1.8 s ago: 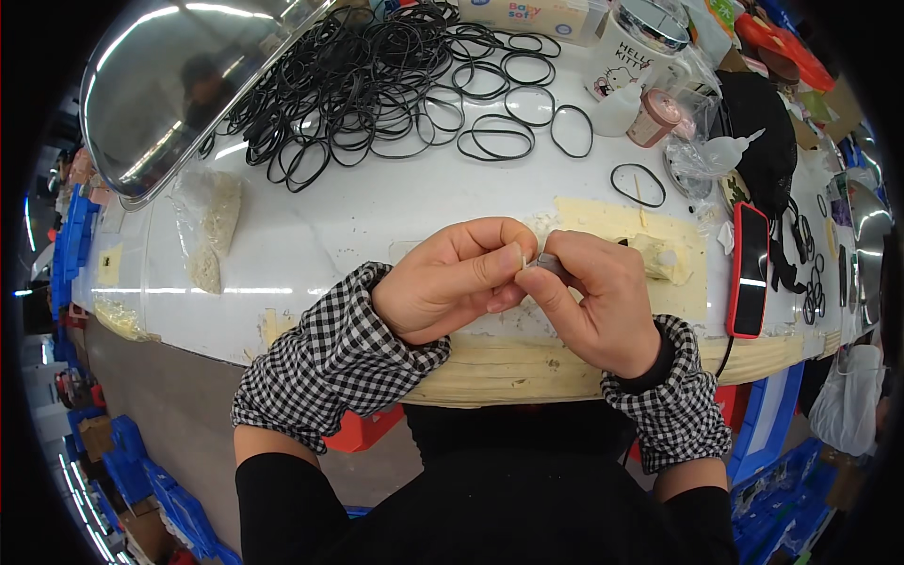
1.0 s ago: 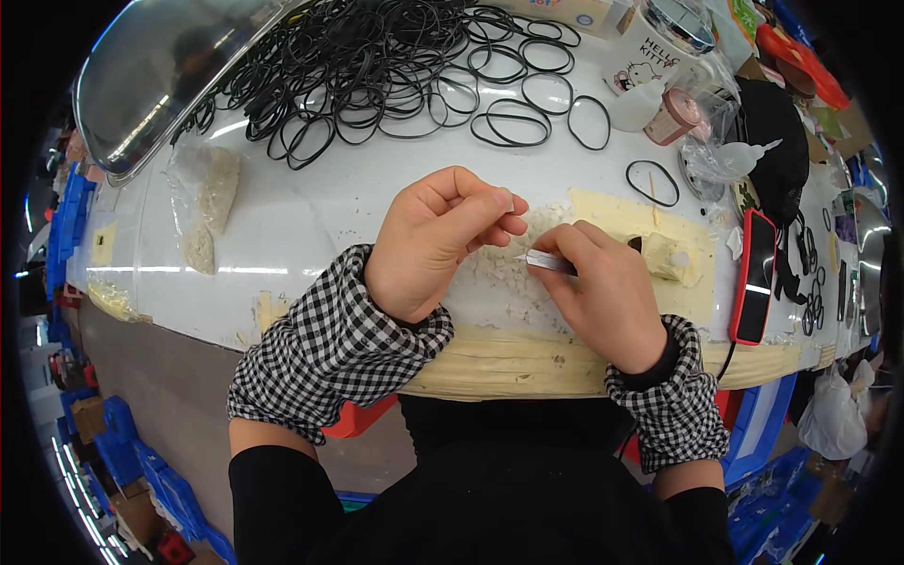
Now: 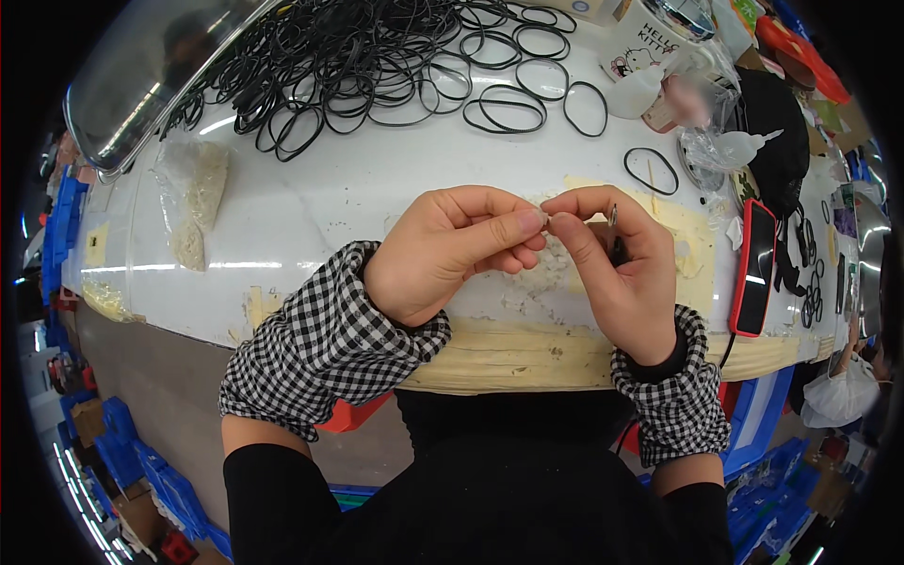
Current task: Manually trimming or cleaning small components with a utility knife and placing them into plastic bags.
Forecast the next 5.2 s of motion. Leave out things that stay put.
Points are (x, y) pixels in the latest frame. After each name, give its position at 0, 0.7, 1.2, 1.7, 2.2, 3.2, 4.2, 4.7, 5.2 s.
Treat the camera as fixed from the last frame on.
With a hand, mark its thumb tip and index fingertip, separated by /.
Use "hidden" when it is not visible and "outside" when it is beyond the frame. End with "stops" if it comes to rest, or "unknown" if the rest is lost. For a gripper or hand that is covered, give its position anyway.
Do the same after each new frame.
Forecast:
metal utility knife blade: (614, 237) (618, 249) (615, 250) (609, 247) (588, 220) (571, 241) (585, 234) (552, 295) (597, 257)
small translucent white components: (547, 220) (546, 213) (544, 218) (538, 225) (536, 222) (540, 239) (526, 225) (508, 252) (545, 216)
left hand: (524, 215)/(545, 222) (519, 203)/(537, 219) (524, 209)/(540, 218) (522, 209)/(540, 228) (519, 202)/(534, 227) (526, 217)/(528, 236) (518, 203)/(522, 225) (522, 204)/(537, 230) (522, 208)/(537, 229)
right hand: (557, 225)/(554, 209) (568, 243)/(564, 210) (550, 236)/(567, 231) (544, 240)/(562, 236) (538, 246)/(572, 237) (532, 259)/(583, 262) (550, 241)/(576, 236) (555, 263)/(539, 236) (572, 235)/(564, 209)

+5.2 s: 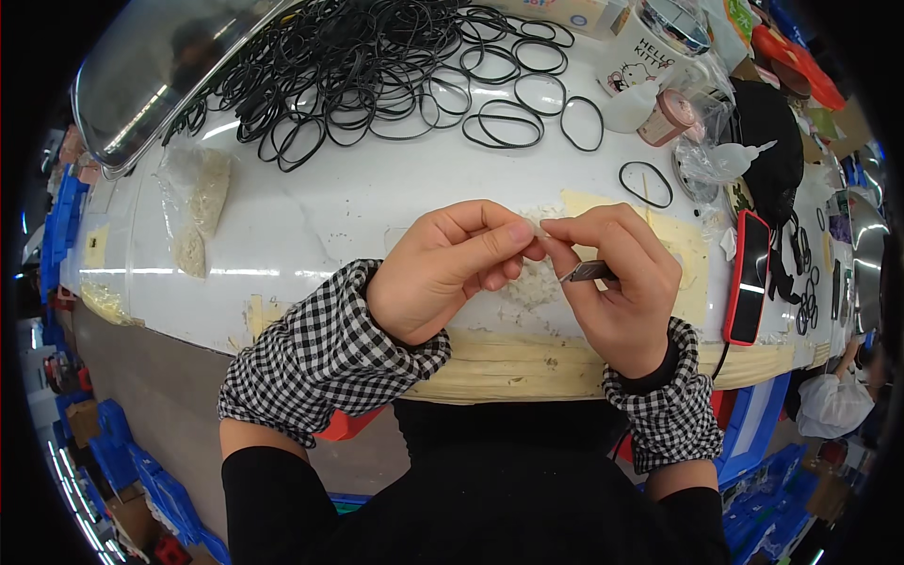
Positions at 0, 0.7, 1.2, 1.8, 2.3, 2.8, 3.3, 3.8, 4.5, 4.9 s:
metal utility knife blade: (590, 270) (567, 299) (587, 273) (574, 276) (577, 241) (567, 251) (565, 257) (566, 258) (577, 244) (565, 255)
small translucent white components: (540, 230) (537, 234) (541, 233) (536, 239) (530, 238) (536, 248) (536, 250) (535, 250) (517, 225) (522, 236)
left hand: (517, 223)/(532, 243) (521, 226)/(530, 236) (522, 231)/(528, 234) (525, 230)/(531, 240) (515, 218)/(524, 243) (520, 229)/(530, 250) (522, 231)/(523, 254) (520, 234)/(525, 254) (509, 215)/(508, 233) (512, 223)/(514, 241)
right hand: (566, 249)/(558, 224) (559, 254)/(557, 230) (556, 249)/(565, 239) (545, 273)/(557, 256) (532, 266)/(571, 247) (529, 267)/(578, 264) (529, 271)/(580, 270) (528, 271)/(580, 270) (541, 251)/(591, 260) (548, 257)/(559, 242)

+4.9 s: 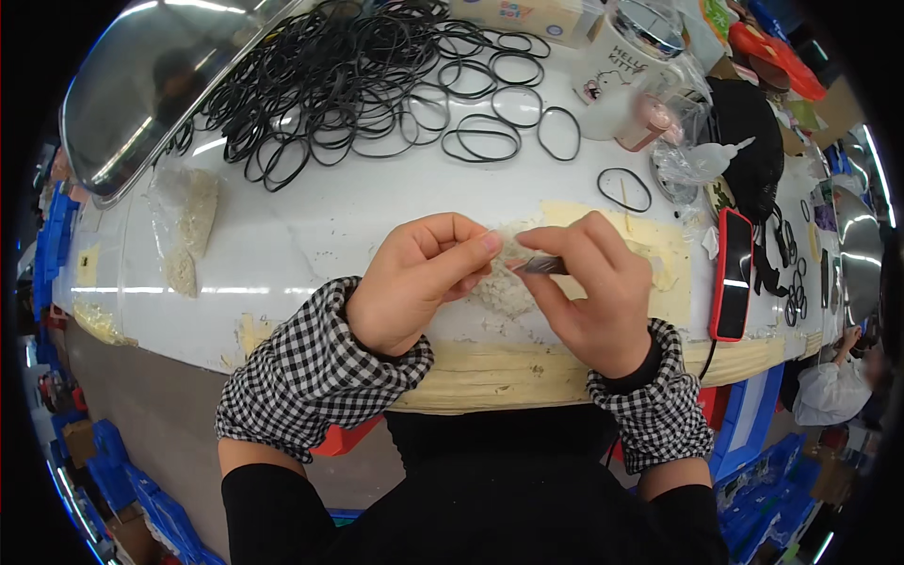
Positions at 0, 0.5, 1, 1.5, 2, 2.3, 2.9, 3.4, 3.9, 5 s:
metal utility knife blade: (544, 264) (502, 312) (512, 282) (532, 287) (555, 290) (557, 270) (556, 278) (561, 277) (541, 264) (539, 267)
small translucent white components: (501, 249) (493, 272) (498, 258) (508, 266) (513, 249) (508, 249) (517, 249) (517, 253) (514, 262) (512, 267)
left hand: (491, 236)/(494, 253) (491, 245)/(492, 260) (490, 246)/(502, 266) (494, 254)/(499, 270) (492, 240)/(508, 252) (490, 239)/(497, 250) (494, 240)/(510, 252) (502, 240)/(514, 253) (501, 249)/(517, 276) (502, 254)/(507, 278)
right hand: (528, 267)/(537, 252) (527, 288)/(532, 279) (531, 279)/(517, 246) (531, 284)/(529, 255) (540, 271)/(538, 247) (539, 270)/(541, 243) (540, 270)/(540, 249) (535, 278)/(540, 252) (511, 282)/(558, 272) (509, 280)/(560, 283)

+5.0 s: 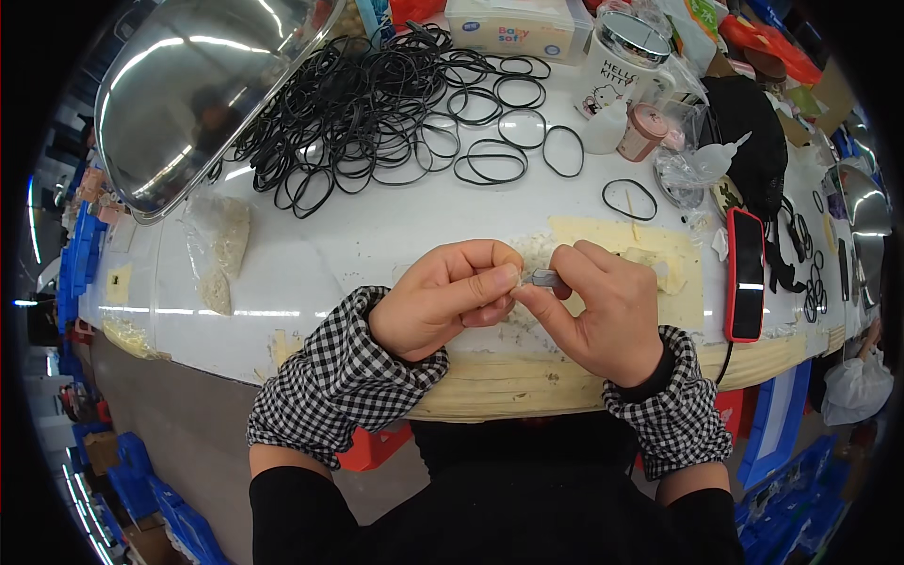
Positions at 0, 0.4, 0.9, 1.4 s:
small translucent white components: (518, 280) (519, 280) (516, 281) (491, 248)
left hand: (508, 267)/(515, 290) (509, 269)/(513, 292) (508, 269)/(505, 294) (477, 236)/(484, 247)

